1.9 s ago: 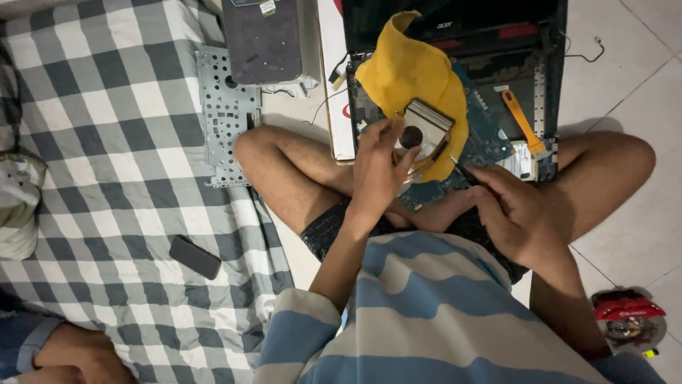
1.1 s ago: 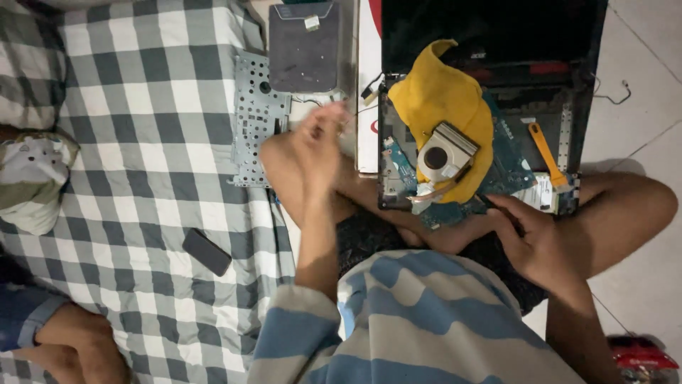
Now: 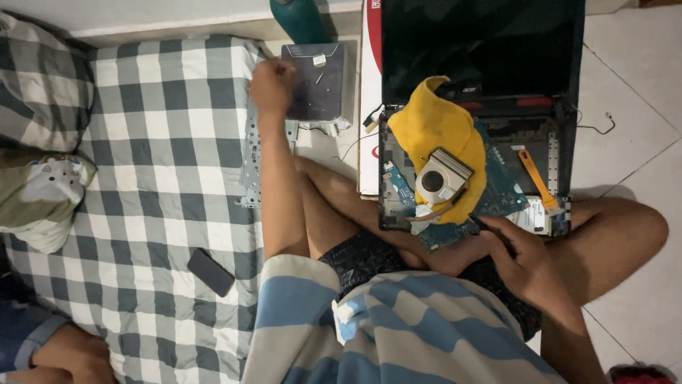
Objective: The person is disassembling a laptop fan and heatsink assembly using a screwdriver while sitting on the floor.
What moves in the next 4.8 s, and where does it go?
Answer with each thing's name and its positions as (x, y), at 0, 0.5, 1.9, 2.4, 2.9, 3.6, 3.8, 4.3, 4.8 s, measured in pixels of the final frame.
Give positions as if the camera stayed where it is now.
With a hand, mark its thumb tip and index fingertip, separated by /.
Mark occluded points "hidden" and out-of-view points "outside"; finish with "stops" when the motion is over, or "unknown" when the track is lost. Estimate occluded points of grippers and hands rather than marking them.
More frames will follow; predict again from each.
laptop fan and heatsink assembly: (441, 179) (441, 179) (441, 179) (441, 179) (441, 179) (445, 181) (440, 181) (450, 184) (427, 190)
black screwdriver: (488, 230) (488, 231) (477, 247) (478, 247) (475, 249) (485, 226) (487, 222) (488, 226) (499, 237)
left hand: (289, 73)/(290, 70) (295, 103)/(295, 101) (435, 225)/(445, 227) (435, 233)/(444, 232) (434, 231)/(443, 232) (435, 187)/(416, 175) (443, 188)/(414, 172) (442, 189)/(433, 188) (439, 195)/(438, 182)
right hand: (486, 240)/(478, 221) (486, 240)/(476, 219) (474, 248)/(462, 229) (472, 248)/(461, 231) (469, 251)/(455, 234) (487, 237)/(480, 215) (497, 235)/(481, 226) (490, 235)/(477, 226) (498, 253)/(506, 225)

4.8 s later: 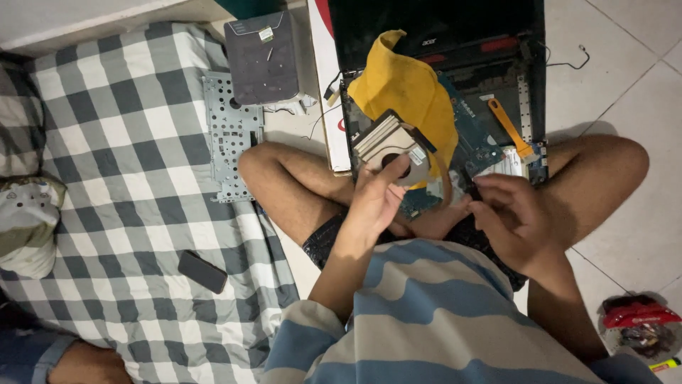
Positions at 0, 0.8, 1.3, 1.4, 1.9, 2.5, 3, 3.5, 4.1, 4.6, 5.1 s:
laptop fan and heatsink assembly: (395, 153) (409, 152) (409, 154) (409, 154) (409, 158) (408, 155) (408, 156) (415, 165) (418, 163) (414, 163) (413, 163)
black screwdriver: (473, 189) (473, 222) (473, 222) (473, 222) (472, 222) (475, 225) (475, 227) (472, 224) (464, 219) stops
left hand: (407, 155)/(405, 141) (411, 186)/(415, 151) (412, 187)/(418, 160) (413, 188)/(416, 157) (412, 193)/(413, 157) (397, 180)/(409, 150) (402, 185)/(409, 153) (410, 194)/(424, 187) (419, 186)/(416, 141) (415, 189)/(412, 149) (407, 190)/(420, 181)
right hand: (474, 205)/(479, 176) (468, 229)/(462, 206) (469, 232)/(462, 208) (470, 232)/(463, 207) (471, 230)/(464, 205) (469, 238)/(462, 205) (471, 237)/(466, 209) (470, 232)/(470, 208) (461, 229)/(454, 206) stops

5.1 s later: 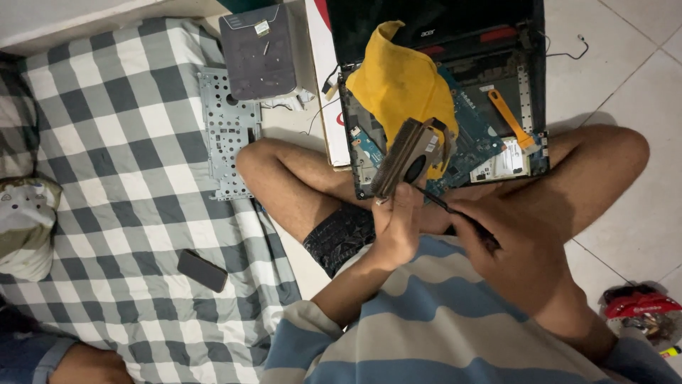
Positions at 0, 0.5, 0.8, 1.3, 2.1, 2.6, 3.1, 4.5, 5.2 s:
laptop fan and heatsink assembly: (410, 160) (410, 163) (408, 165) (406, 166) (398, 172) (395, 170) (394, 169) (427, 206) (437, 207)
black screwdriver: (460, 217) (457, 215) (457, 215) (456, 218) (458, 222) (457, 223) (456, 222) (473, 226) (484, 236)
left hand: (405, 188)/(418, 179) (406, 191)/(414, 213) (406, 195)/(419, 192) (404, 193)/(420, 187) (397, 202)/(396, 175) (392, 196)/(392, 160) (390, 195)/(397, 166) (414, 205)/(377, 153) (422, 220)/(425, 208)
right hand: (461, 225)/(453, 199) (462, 230)/(460, 211) (462, 227)/(462, 208) (460, 232)/(458, 217) (450, 238)/(453, 211) (456, 232)/(451, 213) (455, 235)/(453, 214) (474, 237)/(475, 224) (467, 244)/(475, 232)

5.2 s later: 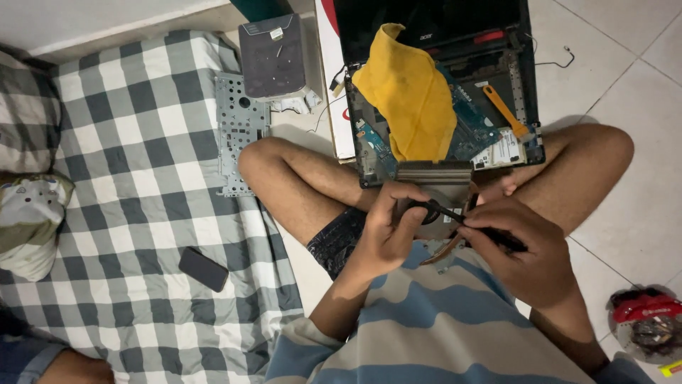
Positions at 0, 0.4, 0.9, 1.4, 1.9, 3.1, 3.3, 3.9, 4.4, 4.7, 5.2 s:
laptop fan and heatsink assembly: (435, 198) (432, 195) (437, 191) (475, 192) (470, 185) (382, 196) (378, 195) (368, 196) (372, 193) (370, 200) (386, 207)
black screwdriver: (480, 227) (473, 223) (499, 204) (535, 217) (530, 218) (452, 245) (453, 245) (446, 239) stops
left hand: (421, 209)/(423, 197) (418, 202)/(421, 196) (405, 213)/(420, 168) (425, 215)/(416, 210) (412, 207)/(425, 198) (395, 219)/(375, 166) (392, 215)/(378, 161) (378, 219)/(391, 193) (390, 212)/(358, 160) (387, 217)/(351, 169) (396, 229)/(378, 185)
right hand: (464, 235)/(471, 223) (457, 235)/(465, 216) (478, 228)/(476, 207) (501, 223)/(513, 227) (491, 223)/(511, 228) (476, 261)/(468, 241) (479, 267)/(471, 237) (466, 260)/(458, 233) (469, 261)/(461, 235) (467, 260)/(461, 234) (467, 255)/(461, 245)

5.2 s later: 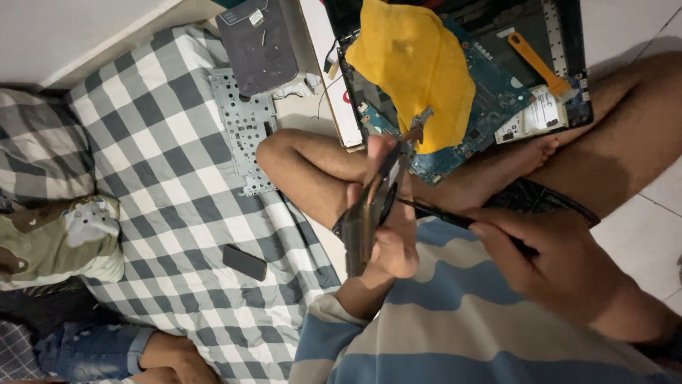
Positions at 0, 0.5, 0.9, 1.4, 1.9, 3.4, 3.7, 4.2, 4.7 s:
laptop fan and heatsink assembly: (372, 208) (367, 196) (336, 203) (347, 214) (353, 209) (340, 208) (343, 210) stops
black screwdriver: (461, 222) (442, 207) (439, 219) (442, 225) (433, 216) stops
left hand: (389, 228)/(357, 187) (380, 211)/(349, 176) (340, 227)/(314, 173) (362, 239)/(322, 196) (364, 231)/(344, 176) (351, 229)/(319, 182) (351, 234)/(327, 181) (351, 233)/(329, 175) (355, 226)/(326, 178)
right hand: (483, 239)/(475, 227) (463, 236)/(444, 198) (459, 248)/(438, 205) (460, 247)/(443, 209) (468, 243)/(439, 211) (454, 238)/(442, 214) (462, 244)/(447, 218) (456, 240)/(449, 227) (465, 241)/(448, 217)

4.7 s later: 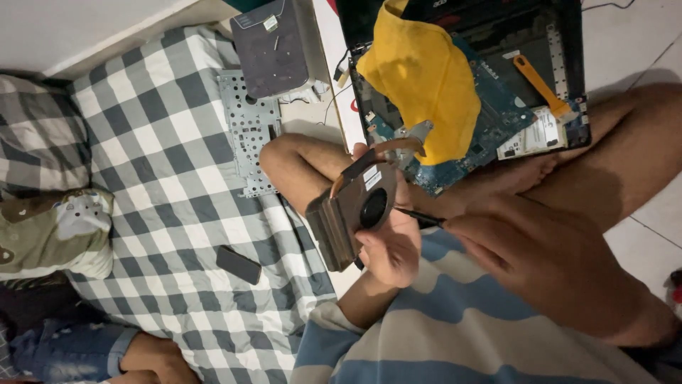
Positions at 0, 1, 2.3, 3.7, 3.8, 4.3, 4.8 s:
laptop fan and heatsink assembly: (356, 210) (354, 208) (414, 174) (428, 176) (428, 175) (430, 178) (431, 181)
black screwdriver: (438, 222) (447, 225) (478, 182) (469, 198) stops
left hand: (365, 231)/(339, 182) (359, 225)/(337, 175) (408, 179)/(411, 156) (424, 192)/(417, 182) (423, 191)/(417, 183) (365, 153)/(357, 149) (309, 111)/(307, 106)
right hand: (473, 250)/(458, 226) (457, 248)/(448, 208) (460, 190)/(457, 160) (462, 204)/(442, 179) (462, 201)/(443, 179) stops

